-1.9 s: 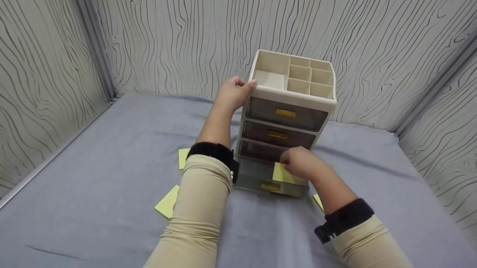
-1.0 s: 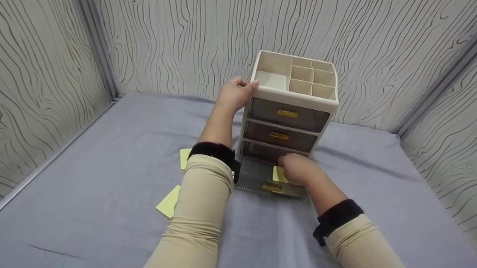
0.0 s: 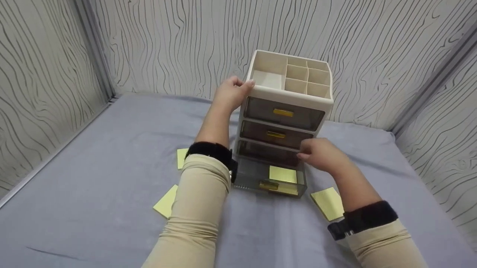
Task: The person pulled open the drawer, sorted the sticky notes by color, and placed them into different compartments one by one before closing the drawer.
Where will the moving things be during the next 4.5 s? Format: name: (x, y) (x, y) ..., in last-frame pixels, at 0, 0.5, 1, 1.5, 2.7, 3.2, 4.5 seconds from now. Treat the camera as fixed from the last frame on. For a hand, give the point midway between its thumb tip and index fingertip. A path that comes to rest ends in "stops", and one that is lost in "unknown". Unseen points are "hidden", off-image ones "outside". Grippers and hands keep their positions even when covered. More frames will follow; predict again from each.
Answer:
yellow sticky note pad: (328, 203) (328, 203) (328, 203) (332, 203) (336, 181) (316, 162) (286, 171)
right hand: (307, 163) (331, 186) (334, 203) (331, 200) (340, 173) (324, 157) (294, 168)

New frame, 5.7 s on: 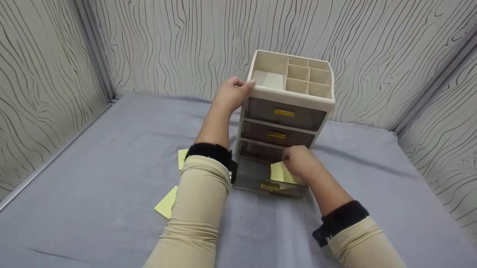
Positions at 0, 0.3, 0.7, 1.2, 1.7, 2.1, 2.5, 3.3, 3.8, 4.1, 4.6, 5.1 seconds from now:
left hand: (256, 92) (257, 93) (257, 93) (256, 93) (257, 93) (257, 93) (256, 92) (256, 92) (255, 96) (239, 117) (202, 157) (194, 167)
right hand: (291, 168) (293, 176) (293, 176) (294, 179) (295, 147) (333, 106) (336, 101) (334, 103) stops

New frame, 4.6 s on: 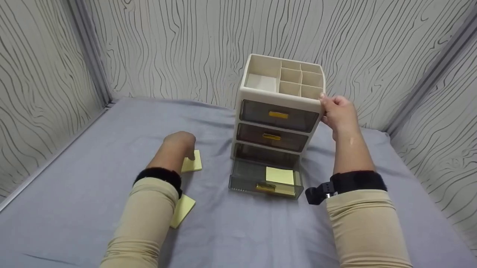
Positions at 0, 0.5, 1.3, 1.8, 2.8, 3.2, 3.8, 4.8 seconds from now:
yellow sticky note pad: (192, 162) (192, 162) (195, 158) (193, 160) (211, 149) (232, 145) (249, 158) (252, 171)
left hand: (198, 160) (190, 170) (192, 164) (192, 157) (208, 147) (227, 143) (246, 152) (253, 168)

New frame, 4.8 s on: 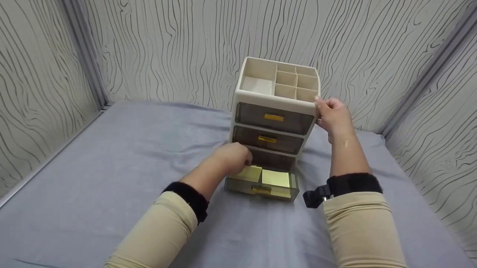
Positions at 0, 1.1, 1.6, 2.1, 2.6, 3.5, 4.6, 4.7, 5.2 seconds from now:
yellow sticky note pad: (170, 211) (170, 211) (170, 211) (170, 211) (170, 211) (167, 216) (182, 199) (190, 193) (228, 157)
left hand: (249, 170) (249, 173) (249, 176) (240, 168) (209, 177) (182, 214) (190, 190) (197, 183) (229, 151)

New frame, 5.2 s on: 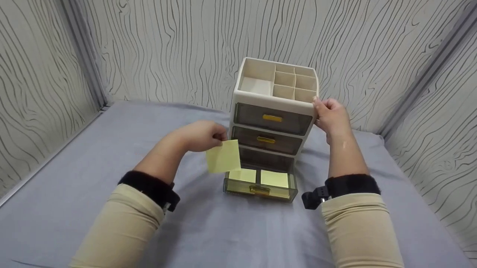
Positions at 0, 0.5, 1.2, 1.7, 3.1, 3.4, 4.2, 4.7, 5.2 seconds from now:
yellow sticky note pad: (274, 179) (274, 179) (274, 179) (274, 179) (274, 179) (274, 179) (274, 179) (277, 177) (276, 169)
yellow sticky note pad: (224, 156) (249, 159) (244, 173) (247, 174) (249, 176) (247, 175) (242, 173) (239, 169) (239, 160)
translucent gray drawer with yellow handle: (259, 187) (259, 187) (259, 187) (259, 187) (259, 187) (259, 187) (261, 187) (261, 184) (260, 174)
left hand: (227, 151) (252, 153) (247, 170) (246, 171) (252, 175) (263, 180) (266, 196) (266, 191) (264, 181)

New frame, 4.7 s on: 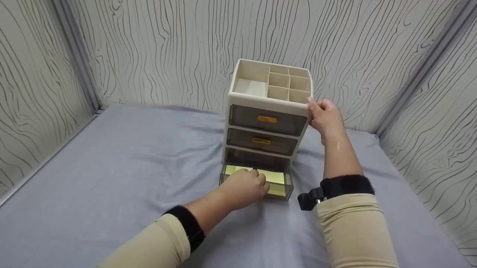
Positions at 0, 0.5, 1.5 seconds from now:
yellow sticky note pad: (236, 171) (235, 161) hidden
translucent gray drawer with yellow handle: (257, 185) (256, 175) (257, 162)
left hand: (262, 192) (260, 182) (264, 167)

